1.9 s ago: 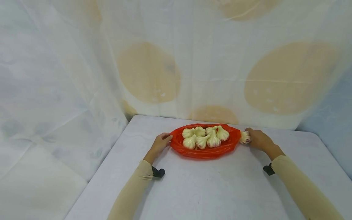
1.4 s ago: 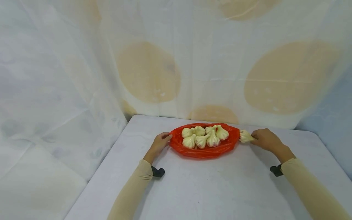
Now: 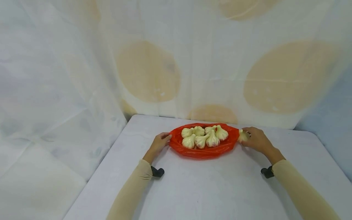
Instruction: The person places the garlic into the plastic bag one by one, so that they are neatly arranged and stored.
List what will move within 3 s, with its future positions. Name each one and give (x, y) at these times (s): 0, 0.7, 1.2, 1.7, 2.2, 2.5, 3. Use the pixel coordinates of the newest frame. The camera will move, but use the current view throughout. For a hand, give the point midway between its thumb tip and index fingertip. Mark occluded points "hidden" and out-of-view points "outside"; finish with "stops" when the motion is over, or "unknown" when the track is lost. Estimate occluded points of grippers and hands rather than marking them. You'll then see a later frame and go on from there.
white garlic bulb: (243, 136) (231, 131) (224, 138) (225, 139) (225, 141) (225, 141) hidden
right hand: (242, 135) (232, 131) (225, 138) (226, 139) (225, 141) (225, 142) unknown

